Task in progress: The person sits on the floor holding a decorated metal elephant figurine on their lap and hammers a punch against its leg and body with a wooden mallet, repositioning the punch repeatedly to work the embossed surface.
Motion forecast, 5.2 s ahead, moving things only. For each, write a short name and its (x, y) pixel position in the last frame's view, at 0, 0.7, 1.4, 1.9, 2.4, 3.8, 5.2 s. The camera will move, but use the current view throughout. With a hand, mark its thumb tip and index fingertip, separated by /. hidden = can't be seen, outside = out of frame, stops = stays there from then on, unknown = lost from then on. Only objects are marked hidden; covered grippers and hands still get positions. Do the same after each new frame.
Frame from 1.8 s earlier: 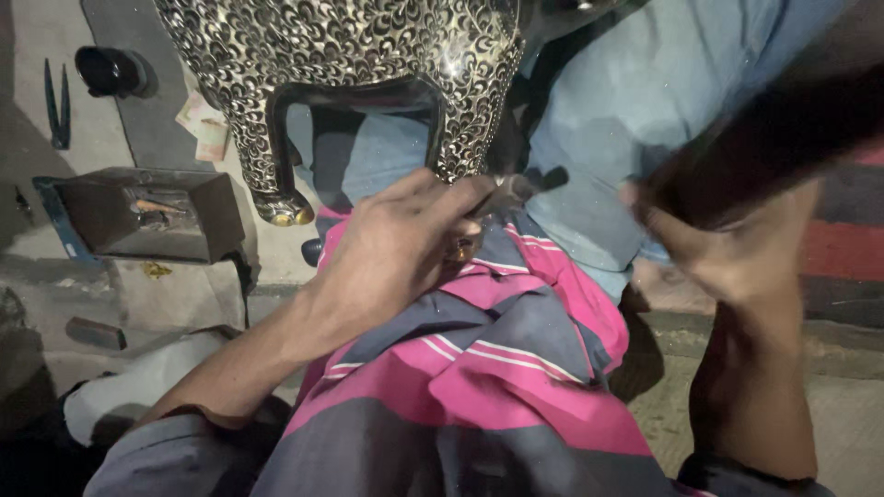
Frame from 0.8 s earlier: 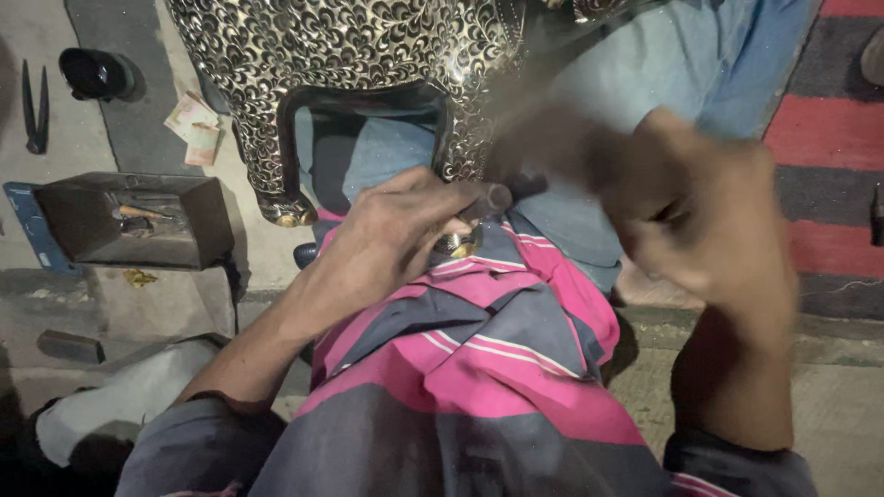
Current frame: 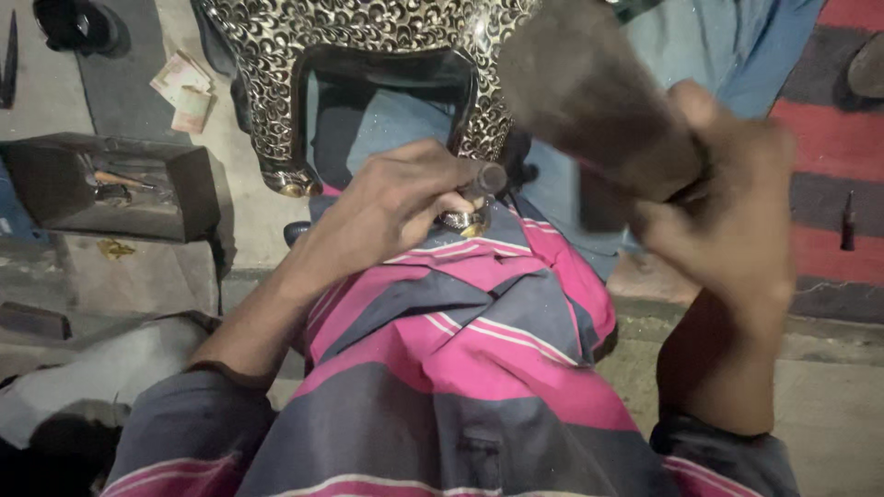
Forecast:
dark wooden mallet: (622, 124) (558, 172) (542, 165) (547, 152) (523, 130) (813, 104) outside
metal punch: (481, 186) hidden hidden hidden hidden (460, 7) (472, 17)
left hand: (456, 210)/(477, 176) (454, 206)/(467, 174) (449, 203)/(460, 179) (452, 200)/(460, 188) (446, 182)/(454, 160) (465, 44)/outside (451, 61)/outside
right hand: (638, 207)/(659, 160) (636, 205)/(646, 154) (627, 194)/(625, 133) (630, 179)/(623, 114) (579, 181)/(528, 74) (670, 152)/(779, 101) (723, 40)/outside

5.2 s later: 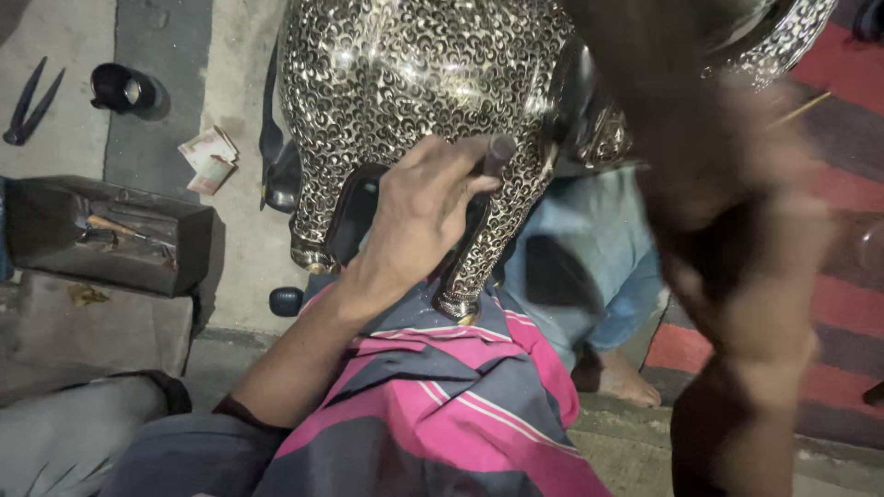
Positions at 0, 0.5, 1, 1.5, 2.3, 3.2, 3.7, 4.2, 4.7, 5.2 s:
dark wooden mallet: (670, 104) (567, 126) (544, 141) (509, 128) (534, 150) (517, 168) (527, 199) (565, 144) (566, 129) (604, 113)
metal punch: (493, 160) (473, 161) hidden hidden hidden hidden hidden (483, 179) (488, 170) (491, 167)
left hand: (471, 185)/(491, 145) (476, 181)/(474, 155) (459, 180)/(465, 163) (445, 195)/(456, 176) (480, 178)/(478, 166) (461, 194)/(469, 181) (458, 200)/(464, 178) (484, 192)/(474, 185) (483, 191)/(481, 175) (489, 192)/(487, 177)
right hand: (668, 206)/(638, 140) (649, 192)/(643, 97) (668, 206)/(619, 113) (626, 238)/(619, 150) (662, 217)/(638, 107) (638, 217)/(600, 130) (680, 238)/(629, 189) (664, 233)/(658, 169) (681, 199)/(657, 136) (666, 218)/(656, 136)

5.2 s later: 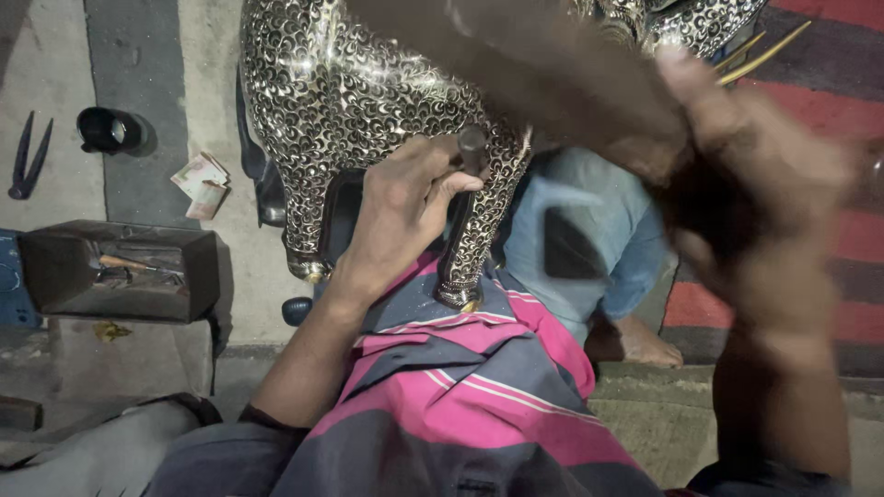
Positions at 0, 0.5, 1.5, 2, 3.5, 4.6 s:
dark wooden mallet: (573, 83) (530, 136) (553, 94) (554, 92) (562, 121) (515, 171)
metal punch: (471, 153) (471, 172) (473, 162) (478, 154) (481, 173) hidden
left hand: (474, 179)/(469, 164) (467, 187)/(473, 164) (471, 185)/(467, 162) (478, 180)/(466, 153) (474, 195)/(473, 167) (477, 204)/(480, 175)
right hand: (654, 180)/(628, 99) (636, 193)/(613, 126) (654, 160)/(632, 94) (641, 165)/(633, 96) (684, 200)/(635, 147) (645, 196)/(621, 172)

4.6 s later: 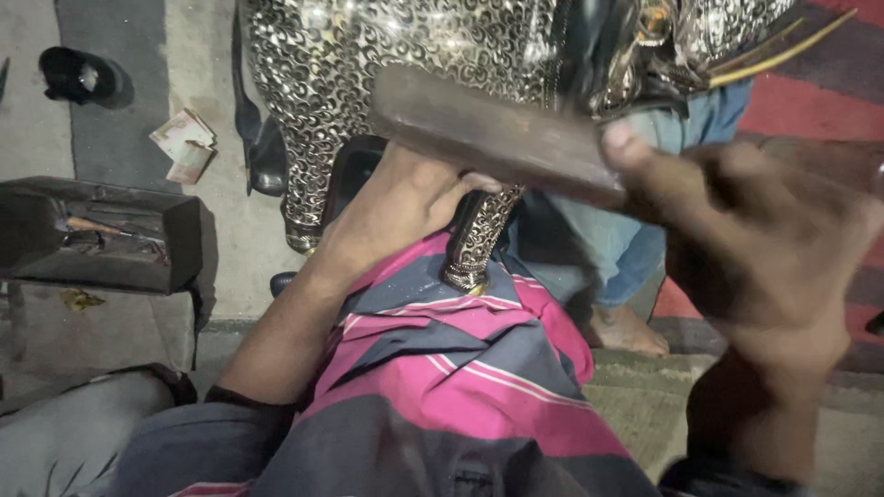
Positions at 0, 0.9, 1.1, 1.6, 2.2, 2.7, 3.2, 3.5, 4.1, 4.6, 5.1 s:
dark wooden mallet: (539, 149) (610, 92) (596, 110) (615, 103) (640, 128) (620, 124) (601, 119) (538, 177) (654, 114) (537, 176) (555, 159)
metal punch: hidden (504, 163) (505, 167) (503, 162) (499, 179) (503, 165) (500, 183) (501, 181) (502, 178) (499, 183) (495, 187)
left hand: (492, 182)/(498, 152) (494, 183)/(507, 147) (489, 188)/(509, 151) (494, 186)/(504, 157) (486, 196)/(494, 170) (494, 188)/(498, 156) (485, 197)/(507, 168) (476, 198)/(495, 180) (491, 200)/(500, 170) (480, 201)/(490, 185) (485, 198)/(497, 179)
right hand: (672, 184)/(657, 156) (718, 185)/(700, 142) (704, 188)/(653, 150) (719, 187)/(703, 119) (679, 211)/(649, 175) (719, 200)/(731, 145) (703, 186)/(702, 112) (697, 229)/(647, 193) (704, 202)/(691, 140) (698, 223)/(657, 176) (714, 223)/(673, 169)

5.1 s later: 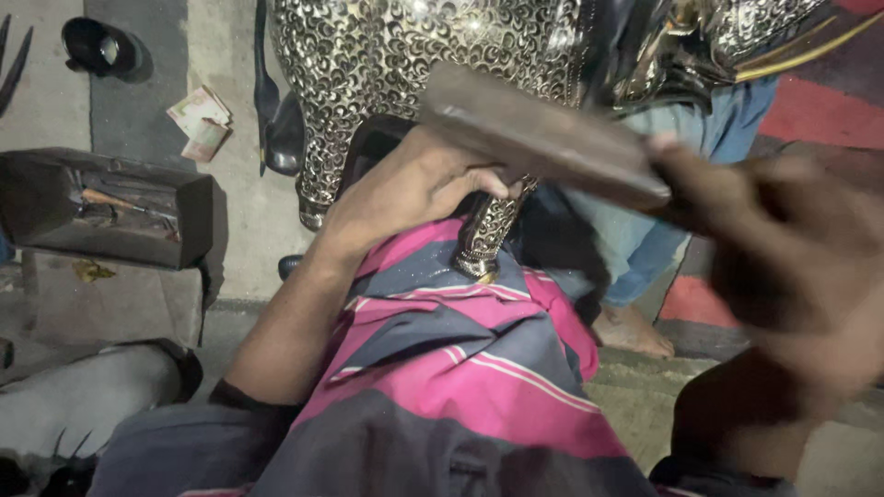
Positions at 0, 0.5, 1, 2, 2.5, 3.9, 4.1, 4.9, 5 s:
dark wooden mallet: (573, 149) (568, 161) (616, 122) (562, 153) (557, 163) (550, 170) (534, 164) (597, 130) (541, 175)
left hand: (500, 185)/(513, 168) (492, 184)/(505, 172) (502, 187)/(507, 171) (499, 195)/(507, 179) (486, 196)/(497, 187) (483, 194)/(495, 186) (478, 193)/(495, 182) (484, 200)/(503, 182) (480, 200)/(504, 182)
right hand: (732, 221)/(695, 163) (716, 223)/(673, 168) (728, 205)/(708, 142) (726, 215)/(728, 151) (690, 201)/(642, 164) (686, 231)/(640, 160) (696, 221)/(643, 164) (696, 219)/(686, 160) (676, 221)/(657, 170)

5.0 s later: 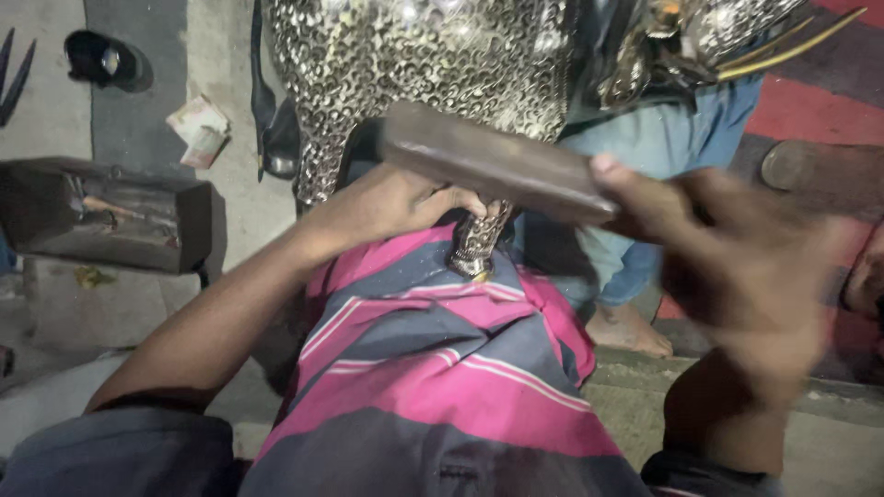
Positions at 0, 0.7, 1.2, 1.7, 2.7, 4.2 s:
dark wooden mallet: (532, 173) (523, 162) (749, 130) (674, 120) (542, 148) (620, 107)
metal punch: (488, 181) (469, 160) (455, 144) (486, 162) (483, 186) (490, 176)
left hand: (474, 198)/(497, 180) (475, 207)/(490, 195) (460, 181)/(466, 159) (477, 196)/(489, 157) (479, 199)/(487, 182) (478, 203)/(488, 177)
right hand: (664, 213)/(643, 164) (669, 224)/(622, 174) (652, 211)/(699, 177) (614, 208)/(673, 173) (607, 184)/(604, 109) (642, 179)/(638, 111)

